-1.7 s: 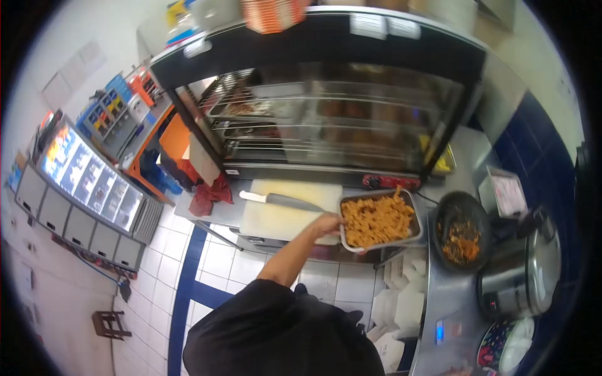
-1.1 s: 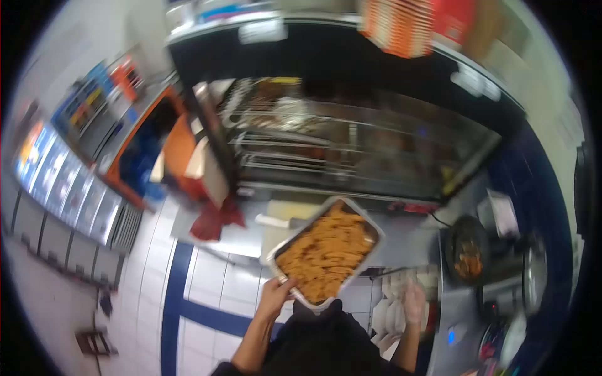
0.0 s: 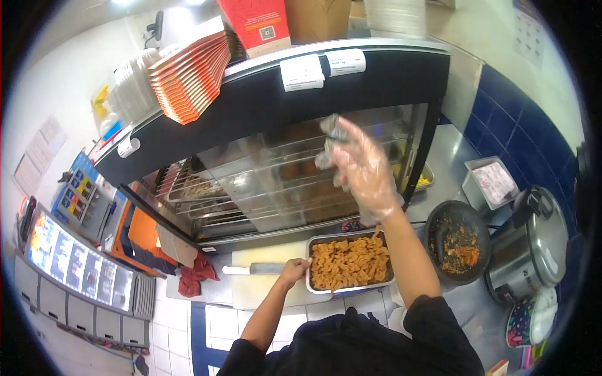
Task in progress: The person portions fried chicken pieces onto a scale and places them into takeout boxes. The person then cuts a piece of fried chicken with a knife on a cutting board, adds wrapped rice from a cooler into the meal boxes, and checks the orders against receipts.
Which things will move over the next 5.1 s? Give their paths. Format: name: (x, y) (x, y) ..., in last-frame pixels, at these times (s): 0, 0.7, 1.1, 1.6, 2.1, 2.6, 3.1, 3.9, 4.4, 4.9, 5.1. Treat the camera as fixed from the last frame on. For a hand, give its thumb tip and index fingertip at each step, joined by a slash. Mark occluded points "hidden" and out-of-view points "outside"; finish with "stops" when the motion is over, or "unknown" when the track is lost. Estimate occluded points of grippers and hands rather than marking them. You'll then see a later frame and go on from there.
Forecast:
steel tray of large fried chicken strips: (350, 262) (345, 259) (345, 259) (345, 259) (345, 259) (356, 262) (354, 282) (198, 266) (166, 206) (175, 179) (175, 179)
long white order receipt: (302, 72) (310, 73) (309, 90) (311, 89) (307, 83) (309, 84) stops
left hand: (311, 259)/(310, 268) (300, 64)/(301, 56) (294, 66)/(299, 54) (294, 77)/(301, 52) (301, 103)/(295, 44) (305, 112)/(303, 51) (280, 214)/(260, 189) (180, 304)/(184, 299) (146, 238)/(154, 235) (166, 212)/(170, 211) (141, 241)/(144, 241)
right hand: (333, 153)/(334, 133) (318, 96)/(328, 82) (319, 109)/(318, 115) (328, 114)/(329, 124) (373, 283)/(367, 298) (382, 277)/(382, 279) (389, 289)/(387, 289) (204, 239)/(211, 245) (187, 213)/(189, 216) (217, 260)/(215, 263) (226, 259)/(230, 266)

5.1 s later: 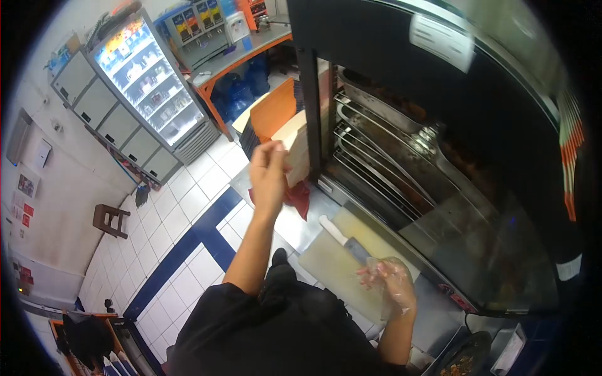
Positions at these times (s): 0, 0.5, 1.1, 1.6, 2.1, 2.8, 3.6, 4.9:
red and white takeout box: hidden hidden (322, 87) (264, 10) (320, 224) outside outside outside
left hand: (280, 145)/(282, 144) (298, 46)/(299, 54) (317, 78)/(318, 84) (266, 21)/(269, 26) unknown
right hand: (378, 268)/(370, 272) (251, 110)/(252, 111) (320, 84)/(330, 69) (319, 66)/(328, 66) unknown

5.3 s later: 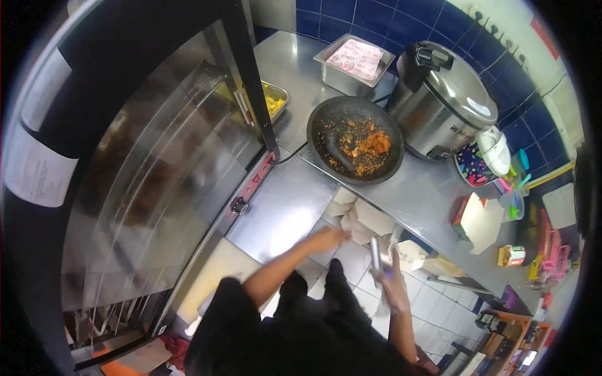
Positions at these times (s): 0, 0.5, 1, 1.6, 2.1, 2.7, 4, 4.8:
steel tray of large fried chicken strips: (80, 330) (80, 330) (80, 330) (80, 330) (80, 330) (79, 328) outside outside
steel tray of small fried chicken bites: hidden hidden hidden hidden hidden hidden (80, 269) (180, 326)
small silver digital scale: (378, 258) (305, 199) (295, 189) stops
left hand: (347, 235)/(343, 234) (319, 290)/(314, 283) (315, 219)/(291, 209) (315, 220)/(303, 208) (298, 237)/(286, 227) (80, 347)/(79, 340) outside unknown
right hand: (373, 274)/(393, 249) (303, 210)/(314, 171) (438, 258)/(440, 254) (413, 265)/(412, 258) (373, 256)/(370, 246) (187, 364)/(184, 348) (73, 324)/(79, 323) outside

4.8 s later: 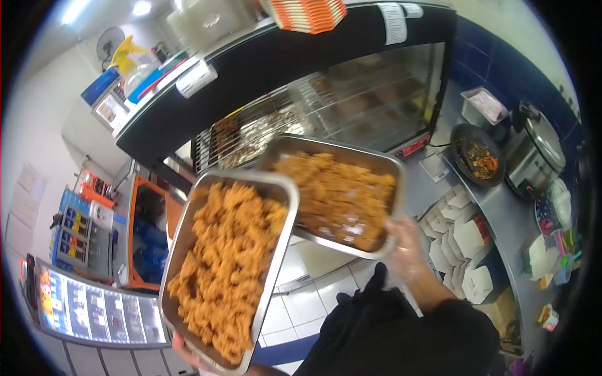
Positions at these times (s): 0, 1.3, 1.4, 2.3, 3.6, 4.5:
steel tray of small fried chicken bites: (334, 196) (505, 232) (506, 224) stops
small silver digital scale: (435, 166) (435, 166) (435, 166) (435, 166) (440, 160) (442, 180)
left hand: (179, 340)/(169, 319) (270, 133)/(262, 136) (306, 134)/(298, 137) (494, 196)/(491, 199) (451, 166)/(439, 154) (532, 213)/(528, 212)
right hand: (388, 218)/(382, 210) (514, 261)/(511, 264) (519, 259)/(519, 263) (513, 209)/(515, 202) (506, 215)/(506, 208) (509, 211)/(507, 210)

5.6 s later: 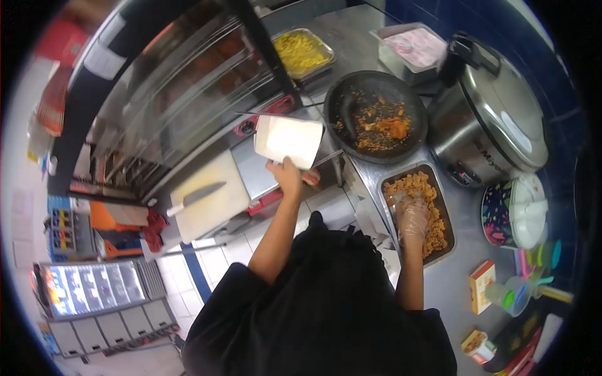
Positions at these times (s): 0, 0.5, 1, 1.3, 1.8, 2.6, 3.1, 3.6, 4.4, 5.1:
red and white takeout box: (288, 141) (279, 119) (279, 119) (279, 119) (285, 123) stops
handful of fried chicken bites: hidden hidden hidden hidden (427, 202) (429, 208) (386, 167) (294, 129) (300, 136) (300, 136)
left hand: (286, 156)/(273, 156) (303, 167)/(300, 167) (303, 172)/(292, 163) (292, 165)/(285, 156) (284, 157)/(278, 147) (274, 241)/(273, 243) (268, 223)/(270, 224) (261, 202)/(265, 204) (286, 195)/(290, 195) (290, 198)/(295, 197)
right hand: (399, 209)/(406, 198) (399, 209)/(405, 197) (401, 208)/(406, 196) (401, 207)/(406, 196) (417, 200)/(423, 194) (440, 202)/(436, 195) (372, 152)/(373, 146) (288, 133)/(288, 126) (397, 196)/(397, 189) (416, 195)/(420, 193)

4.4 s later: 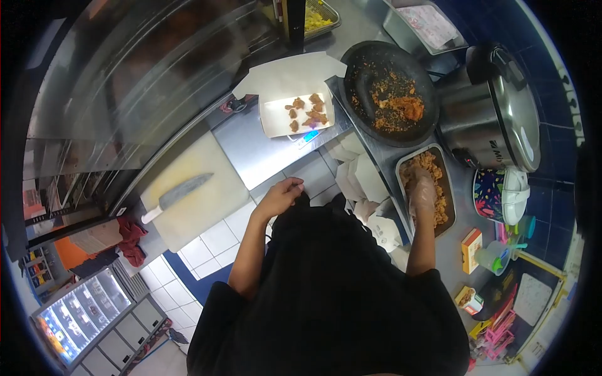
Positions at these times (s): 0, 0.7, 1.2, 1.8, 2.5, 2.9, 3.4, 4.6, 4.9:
small handful of fried chicken bites: hidden (432, 184) (413, 183) (348, 114) (309, 103) stops
left hand: (302, 187)/(302, 184) (307, 190)/(308, 186) (307, 188)/(307, 185) (307, 184)/(307, 180) (301, 192)/(302, 189) (352, 220)/(351, 212) (339, 243)/(336, 235) (326, 222)/(324, 216) (354, 241)/(348, 231)
right hand: (415, 181)/(413, 173) (436, 183)/(436, 179) (414, 190)/(416, 186) (344, 121)/(344, 114) (465, 219)/(463, 218) (444, 232)/(443, 236) (414, 184)/(415, 179) (445, 230)/(448, 239) (442, 224)/(437, 224)

